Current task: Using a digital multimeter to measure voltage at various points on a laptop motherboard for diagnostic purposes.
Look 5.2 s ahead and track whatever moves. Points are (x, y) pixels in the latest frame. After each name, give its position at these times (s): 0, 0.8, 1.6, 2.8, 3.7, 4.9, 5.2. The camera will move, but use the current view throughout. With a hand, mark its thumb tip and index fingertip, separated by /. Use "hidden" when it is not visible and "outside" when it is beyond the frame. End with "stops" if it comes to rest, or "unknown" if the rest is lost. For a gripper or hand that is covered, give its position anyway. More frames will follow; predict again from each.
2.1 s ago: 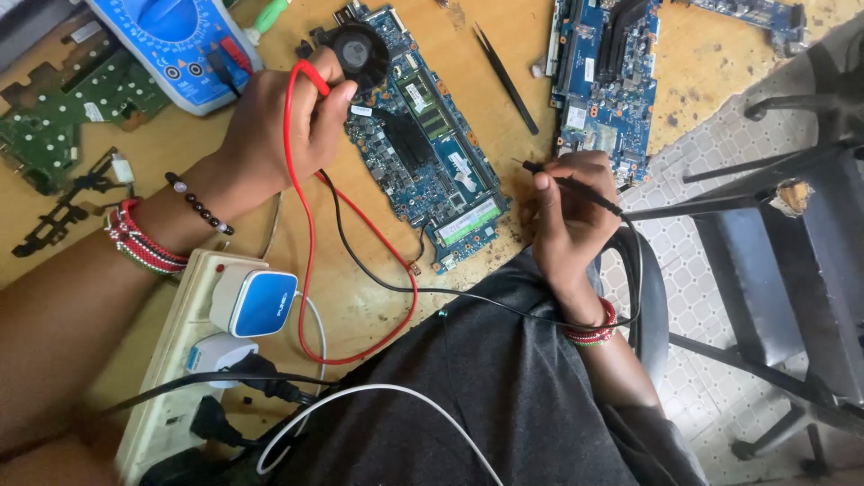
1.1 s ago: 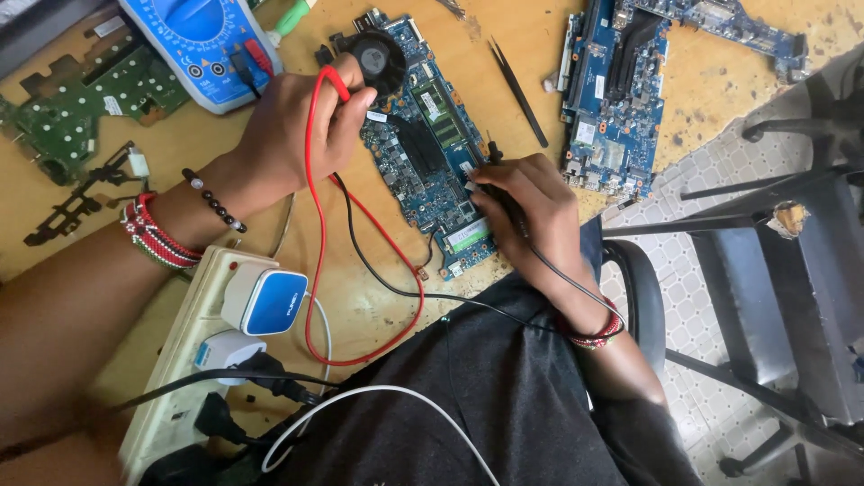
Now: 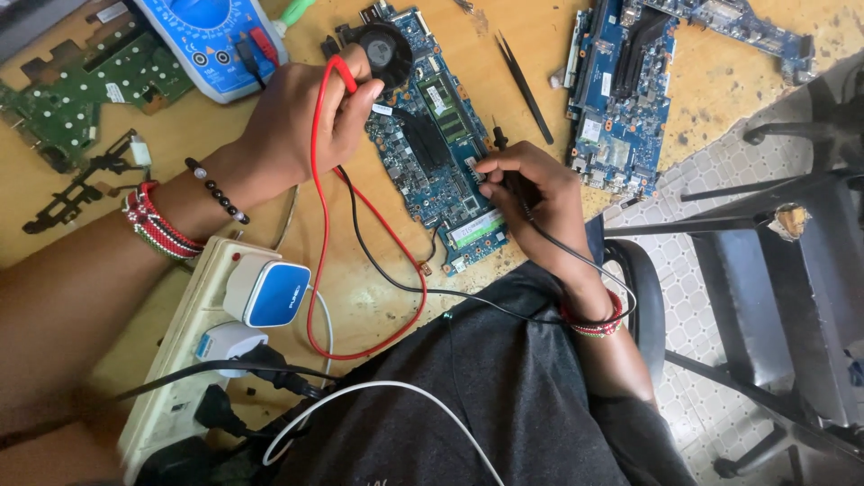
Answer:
black multimeter probe: (513, 180) (521, 169) (519, 172) (523, 175) (518, 182) (540, 180) (572, 173)
right hand: (482, 182)/(476, 171) (518, 187)/(478, 181) (512, 195)/(477, 181) (518, 190)/(484, 188) (516, 197)/(482, 205) (515, 174)/(502, 170) (556, 161)/(543, 147)

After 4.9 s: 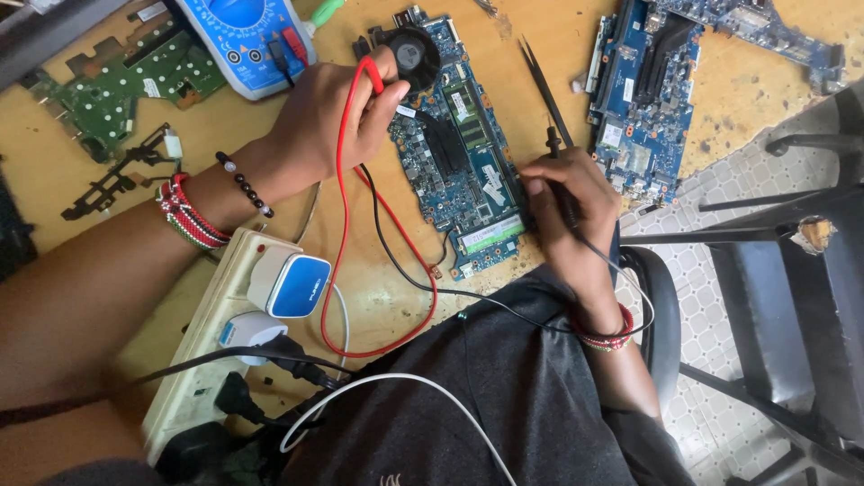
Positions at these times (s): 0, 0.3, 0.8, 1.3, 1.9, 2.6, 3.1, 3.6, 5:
black multimeter probe: (560, 185) (593, 179) (598, 177) (586, 183) (520, 172) (508, 196) (507, 202) stops
right hand: (535, 178)/(523, 174) (576, 167)/(564, 153) (575, 168)/(566, 145) (562, 171)/(553, 158) (486, 173)/(487, 162) (488, 199)/(481, 189) (487, 206)/(480, 197) stops

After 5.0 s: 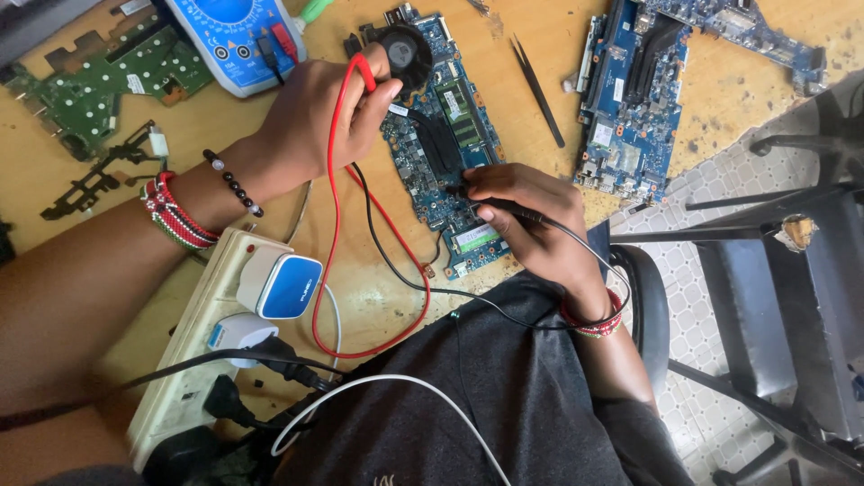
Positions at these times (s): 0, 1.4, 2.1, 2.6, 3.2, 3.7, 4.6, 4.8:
black multimeter probe: (498, 204) (476, 229) (477, 229) (478, 229) (477, 228) (495, 220) (517, 175) (515, 178)
right hand: (478, 208)/(469, 199) (461, 233)/(447, 211) (463, 230)/(447, 209) (463, 232)/(448, 213) (464, 233)/(449, 214) (482, 226)/(462, 207) (482, 194)/(478, 163) (483, 195)/(478, 169)

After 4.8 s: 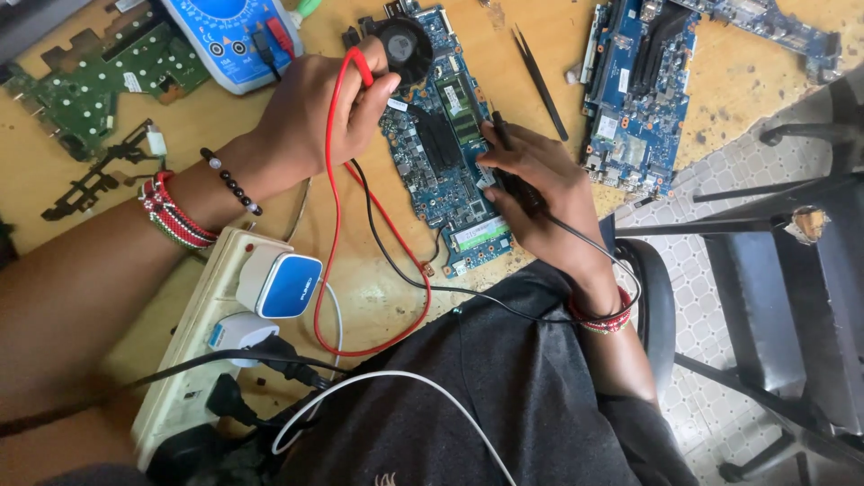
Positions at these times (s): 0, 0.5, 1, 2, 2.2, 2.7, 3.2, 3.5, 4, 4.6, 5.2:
black multimeter probe: (517, 170) (523, 169) (526, 163) (527, 82) (537, 93) (539, 100) (513, 102) (506, 103) (501, 107) stops
right hand: (485, 188)/(479, 161) (485, 182)/(483, 167) (500, 168)/(486, 144) (502, 82)/(489, 58) (517, 88)/(506, 67) (514, 93)/(519, 87) (506, 109)/(487, 81) (499, 112)/(485, 83) (497, 118)/(478, 89) (493, 122)/(474, 92) (491, 120)/(474, 93)

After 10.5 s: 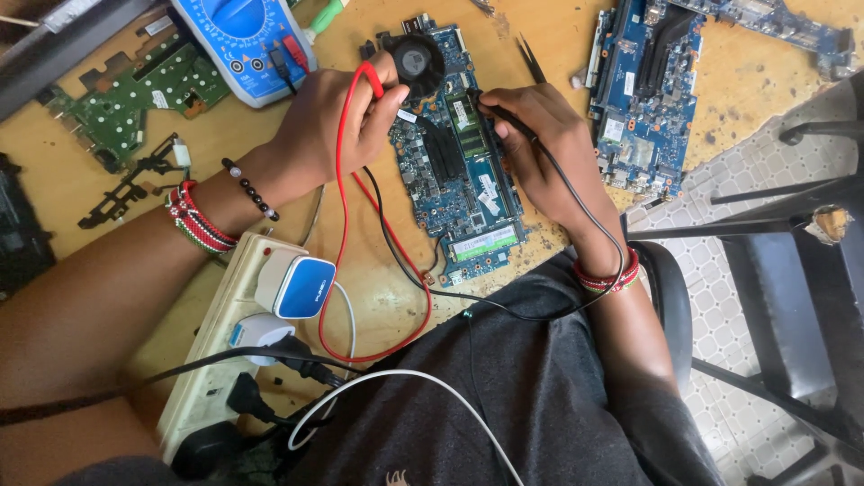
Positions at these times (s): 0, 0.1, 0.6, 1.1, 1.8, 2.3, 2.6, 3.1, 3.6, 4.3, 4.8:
black multimeter probe: (505, 115) (505, 115) (504, 115) (504, 114) (509, 118) (515, 113) (517, 114) (521, 101) (513, 115) (489, 109) (489, 109)
right hand: (498, 125)/(482, 100) (498, 125)/(482, 100) (497, 125)/(481, 100) (497, 125)/(481, 100) (505, 120)/(486, 101) (515, 119)/(495, 92) (514, 117)/(498, 104) (526, 109)/(505, 77) (502, 118)/(478, 94) unknown

